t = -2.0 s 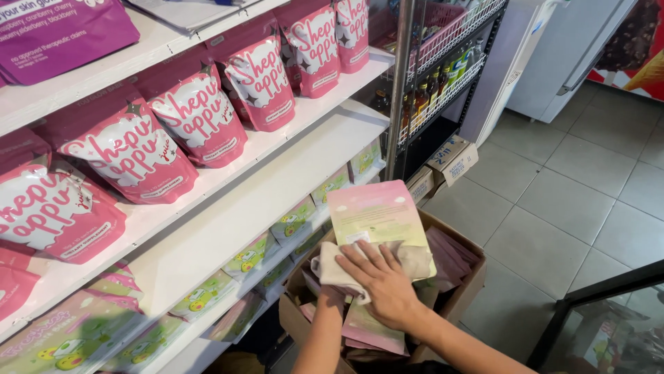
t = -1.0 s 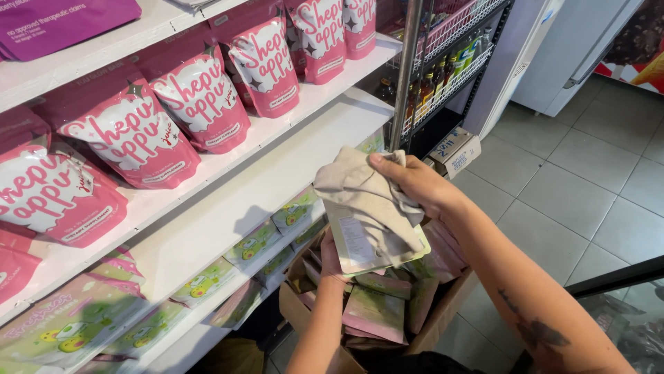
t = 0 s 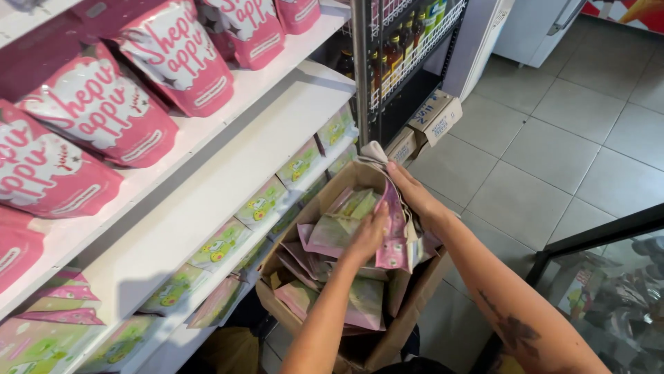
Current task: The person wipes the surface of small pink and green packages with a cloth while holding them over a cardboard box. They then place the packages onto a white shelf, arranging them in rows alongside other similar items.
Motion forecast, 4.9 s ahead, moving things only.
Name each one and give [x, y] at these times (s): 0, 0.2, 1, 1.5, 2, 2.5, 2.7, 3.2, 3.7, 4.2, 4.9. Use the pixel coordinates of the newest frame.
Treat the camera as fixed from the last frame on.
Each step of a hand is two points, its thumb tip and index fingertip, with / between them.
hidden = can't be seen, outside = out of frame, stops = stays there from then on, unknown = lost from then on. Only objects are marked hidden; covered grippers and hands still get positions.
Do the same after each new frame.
beige cloth: [399, 197] [410, 209] [416, 225] [439, 218] [413, 231] [398, 188] [370, 183] [280, 221] [282, 232] [411, 245] [385, 236]
pink and green avocado pouch: [394, 229] [396, 209] [399, 239] [389, 237] [395, 240] [382, 211] [340, 213] [196, 237] [199, 202] [183, 210] [183, 210]
left hand: [382, 206]/[392, 212] [406, 221]/[395, 199] [392, 249]/[381, 234] [404, 251]/[381, 230] [398, 255]/[382, 242] [372, 228]/[334, 203] [322, 231]/[308, 217] [188, 262]/[191, 260] [193, 225]/[192, 228] [307, 225]/[285, 213] [370, 248]/[358, 238]
right hand: [389, 168]/[390, 160] [392, 196]/[394, 184] [421, 242]/[425, 227] [437, 217]/[440, 212] [418, 247]/[421, 236] [411, 205]/[399, 191] [360, 195]/[356, 192] [275, 211]/[278, 204] [280, 223]/[280, 223] [401, 247]/[410, 243] [399, 248]/[398, 240]

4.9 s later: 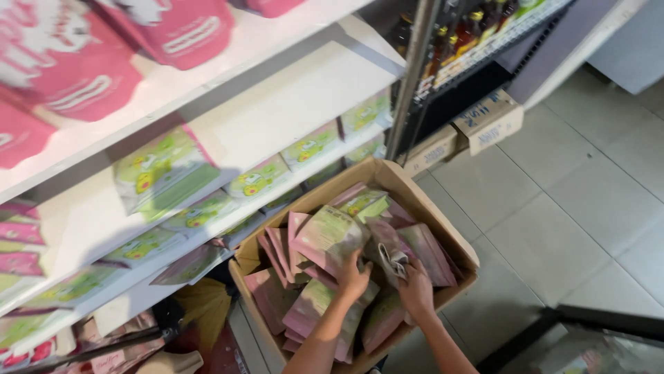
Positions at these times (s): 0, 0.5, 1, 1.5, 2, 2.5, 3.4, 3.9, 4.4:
beige cloth: [390, 258] [336, 226] [249, 214] [372, 246] [429, 257] [411, 255] [255, 196] [364, 230] [317, 140]
pink and green avocado pouch: [386, 244] [274, 223] [167, 166] [148, 162] stops
pink and green avocado pouch: hidden hidden [413, 255] [413, 255] [413, 255] [402, 249] [278, 278] [258, 217] [248, 140]
left hand: [370, 263]/[360, 247] [268, 243]/[279, 235] [134, 173]/[151, 172] [176, 182]/[134, 176] [373, 246]/[373, 226] [366, 256]/[364, 236] [252, 271]/[276, 266] [235, 222]/[266, 218] [210, 148]/[240, 147]
right hand: [401, 277]/[402, 266] [331, 219]/[330, 216] [248, 206]/[251, 200] [365, 250]/[375, 240] [429, 275]/[436, 262] [423, 274]/[421, 264] [270, 205]/[268, 188] [372, 216]/[358, 205] [317, 128]/[310, 131]

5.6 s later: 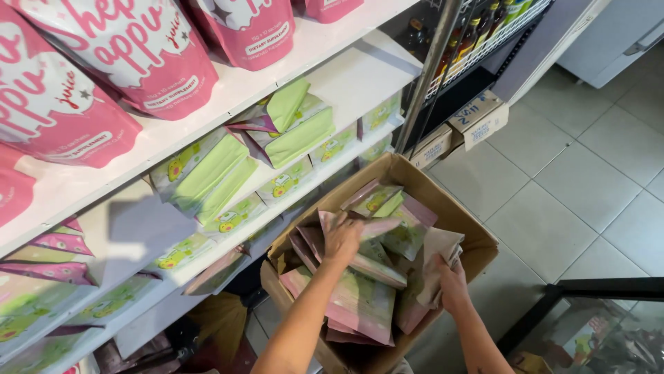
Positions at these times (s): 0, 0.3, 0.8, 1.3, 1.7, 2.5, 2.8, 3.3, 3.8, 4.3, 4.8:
beige cloth: [438, 260] [446, 258] [391, 284] [382, 264] [296, 259] [324, 145] [398, 210] [424, 253] [458, 256] [457, 254] [433, 251]
pink and green avocado pouch: [361, 226] [389, 242] [342, 242] [339, 205] [248, 192] [275, 120] [279, 110] stops
left hand: [358, 231]/[359, 229] [368, 222]/[361, 226] [293, 206]/[303, 206] [323, 248]/[315, 221] [232, 231]/[231, 210] [255, 135]/[237, 124] [247, 122]/[223, 122] [353, 267]/[359, 249] [340, 287]/[341, 287] [378, 254]/[376, 246] [352, 239]/[341, 227]
right hand: [438, 257]/[441, 245] [452, 251]/[448, 242] [387, 246]/[378, 237] [382, 222]/[378, 210] [302, 210]/[305, 191] [332, 133]/[333, 124] [398, 201]/[403, 194] [420, 254]/[422, 246] [451, 255]/[452, 250] [451, 253]/[447, 247] [431, 254]/[438, 243]

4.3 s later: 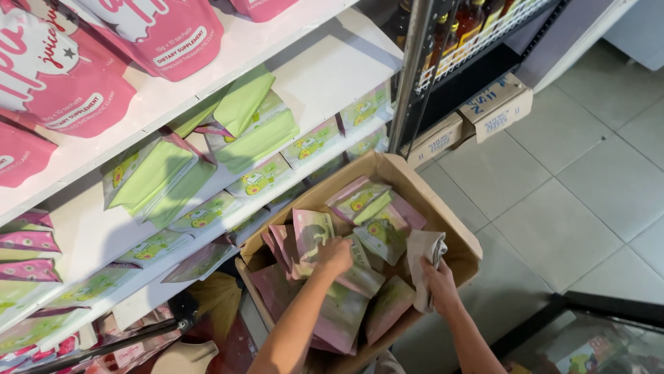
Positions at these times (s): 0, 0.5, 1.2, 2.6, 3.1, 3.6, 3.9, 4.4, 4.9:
beige cloth: [425, 262] [405, 255] [375, 269] hidden hidden hidden hidden hidden hidden
pink and green avocado pouch: [176, 190] [176, 190] [176, 190] outside outside outside outside stops
pink and green avocado pouch: [237, 102] [237, 102] [237, 102] [237, 102] [237, 102] [237, 102] [190, 69] [85, 157] [16, 175]
left hand: [347, 254]/[348, 245] [316, 238]/[306, 224] [126, 233]/[122, 224] [38, 191]/outside [70, 160]/[49, 162] [65, 161]/[60, 156] [52, 180]/[29, 166] [3, 182]/[72, 168] [3, 192]/outside
right hand: [423, 258]/[422, 251] [406, 257]/[417, 244] [281, 211]/[288, 198] [81, 179]/[70, 137] [98, 158]/[105, 103] [90, 146]/[83, 94] [171, 76]/[139, 56] [51, 165]/[45, 164] [39, 233]/[18, 230]

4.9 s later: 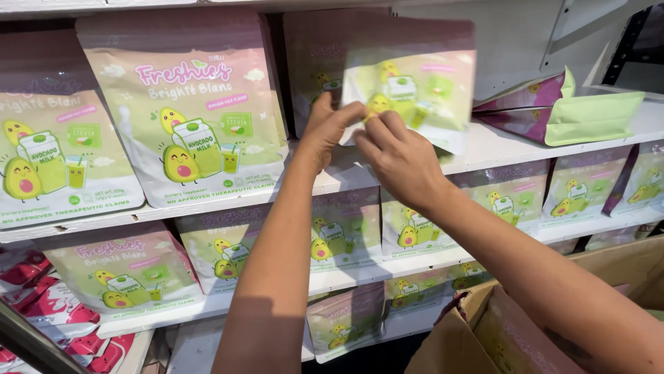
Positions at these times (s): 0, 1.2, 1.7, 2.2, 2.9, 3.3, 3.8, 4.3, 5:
pink and green avocado pouch: [565, 119] [565, 119] [565, 119] [565, 119] [501, 84] [556, 36] [387, 85] [359, 73] [359, 91]
pink and green avocado pouch: [410, 85] [361, 64] [361, 64] hidden hidden hidden hidden hidden hidden
pink and green avocado pouch: [529, 93] [551, 83] [524, 73] [371, 70] [363, 44] [363, 44] hidden hidden hidden
left hand: [363, 109]/[350, 101] [327, 108]/[326, 107] [383, 106]/[361, 131] [359, 86]/[321, 67] [375, 108]/[365, 55] [379, 108]/[365, 62] [346, 72]/[304, 48] [341, 87]/[328, 48] [363, 111]/[330, 65]
right hand: [371, 152]/[365, 136] [597, 104]/[581, 70] [576, 66]/[581, 65] [374, 137]/[361, 126] [509, 94]/[516, 72] [552, 66]/[550, 43] [340, 135]/[349, 101] [378, 103]/[425, 37] [413, 66]/[381, 77]

